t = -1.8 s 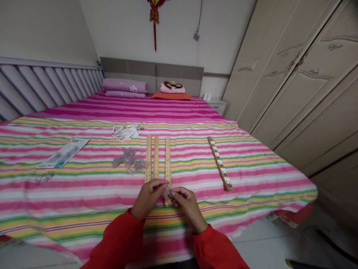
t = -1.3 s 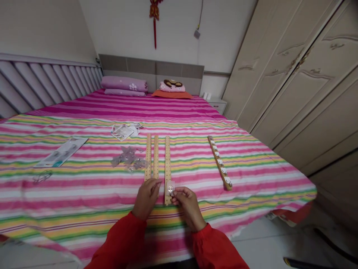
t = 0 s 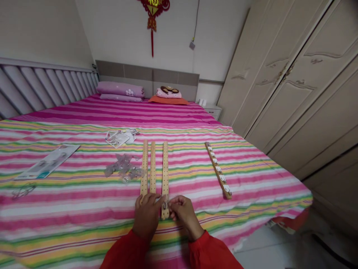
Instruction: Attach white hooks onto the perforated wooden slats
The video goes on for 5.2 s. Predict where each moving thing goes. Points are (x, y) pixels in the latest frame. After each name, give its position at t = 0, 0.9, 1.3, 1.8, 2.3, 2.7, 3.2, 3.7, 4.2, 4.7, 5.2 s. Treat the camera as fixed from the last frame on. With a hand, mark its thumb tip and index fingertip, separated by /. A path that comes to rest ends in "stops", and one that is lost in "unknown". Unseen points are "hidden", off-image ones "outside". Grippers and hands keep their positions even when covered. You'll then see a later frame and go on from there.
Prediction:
clear adhesive hook: hidden hidden hidden hidden hidden hidden hidden (143, 169) (168, 186) (170, 181) (168, 183)
left hand: (154, 206)/(165, 198) (155, 203)/(169, 196) (156, 203)/(170, 198) (154, 202)/(169, 195) (152, 205)/(165, 196) (146, 185)/(149, 180) (144, 172)/(141, 172) (142, 163)/(144, 164) (171, 178)/(173, 180) (164, 180)/(166, 176) (161, 187)/(168, 181)
right hand: (167, 203)/(171, 204) (165, 207)/(169, 214) unknown

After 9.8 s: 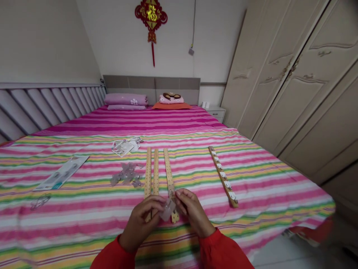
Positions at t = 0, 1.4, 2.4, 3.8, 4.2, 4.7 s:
clear adhesive hook: (168, 208) (171, 177) (171, 180) (170, 180) (171, 181) (170, 186)
left hand: (160, 211)/(162, 213) (171, 176)/(168, 175) (167, 177)/(168, 175) (168, 181)/(169, 179) (168, 181)/(170, 178) (167, 187)/(169, 182)
right hand: (177, 191)/(175, 197) (174, 178)/(174, 179) (173, 180)/(175, 178) (173, 182)/(170, 175) (170, 180)/(167, 181) (170, 187)/(166, 188)

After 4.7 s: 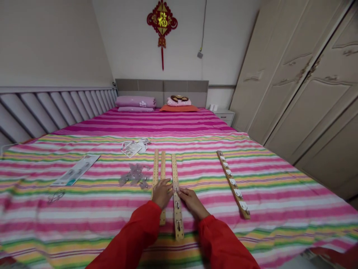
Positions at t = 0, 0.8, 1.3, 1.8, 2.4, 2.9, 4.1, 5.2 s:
clear adhesive hook: hidden (137, 187) (140, 183) (165, 193) (179, 183) (178, 169) (177, 172) (179, 172)
left hand: (173, 191)/(176, 185) (142, 187)/(142, 187) (137, 186)/(137, 184) (161, 192)/(161, 191) (172, 183)/(170, 183) (177, 169)/(176, 169) (172, 174)/(173, 173) (174, 177)/(176, 173)
right hand: (177, 191)/(173, 192) (180, 188)/(177, 189) (184, 186)/(182, 185) (173, 198)/(166, 193) (181, 186)/(181, 187) (180, 175)/(181, 179) (177, 177)/(180, 180) (177, 178)/(174, 172)

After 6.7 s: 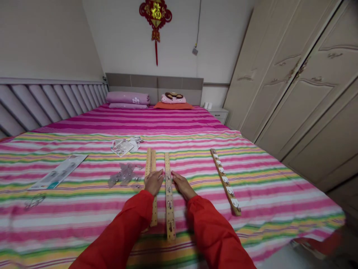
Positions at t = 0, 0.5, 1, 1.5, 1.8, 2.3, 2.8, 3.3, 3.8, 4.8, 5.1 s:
perforated wooden slat: (169, 190) (169, 191) (169, 198) stops
clear adhesive hook: hidden hidden hidden (136, 181) (135, 181) (143, 185) (160, 186) (167, 181) (167, 184) (169, 180) (169, 177)
left hand: (163, 175)/(164, 170) (164, 180)/(165, 174) (163, 188)/(165, 179) (135, 187)/(140, 183) (137, 186)/(140, 186) (142, 186)/(142, 181) (159, 186)/(157, 183) (165, 182)/(165, 185) (163, 181)/(161, 176) (168, 179)/(169, 180) (166, 171)/(166, 168)
right hand: (173, 175)/(170, 173) (171, 177)/(167, 183) (172, 183)/(172, 192) (175, 182)/(171, 185) (175, 182)/(172, 185) (175, 182)/(173, 182) (164, 189)/(162, 185) (173, 181)/(173, 184) (172, 184)/(173, 188) (172, 176)/(171, 173) (174, 175)/(174, 177)

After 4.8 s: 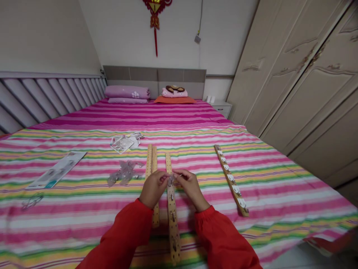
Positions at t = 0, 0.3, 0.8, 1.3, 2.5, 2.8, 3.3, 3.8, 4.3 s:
clear adhesive hook: (171, 179) (171, 177) (172, 170) stops
left hand: (170, 178)/(171, 179) (168, 170)/(168, 167) (173, 166)/(171, 164) (169, 165)/(167, 164) (166, 169)/(169, 164) (168, 169)/(170, 169) (168, 170)/(171, 166) (167, 170)/(169, 168) (151, 168)/(153, 163)
right hand: (174, 175)/(173, 171) (176, 174)/(176, 176) (175, 168)/(176, 170) (172, 167)/(175, 170) (172, 168)/(174, 169) (171, 169)/(170, 165) (169, 171)/(166, 165) (169, 171)/(167, 166) (175, 168)/(174, 165)

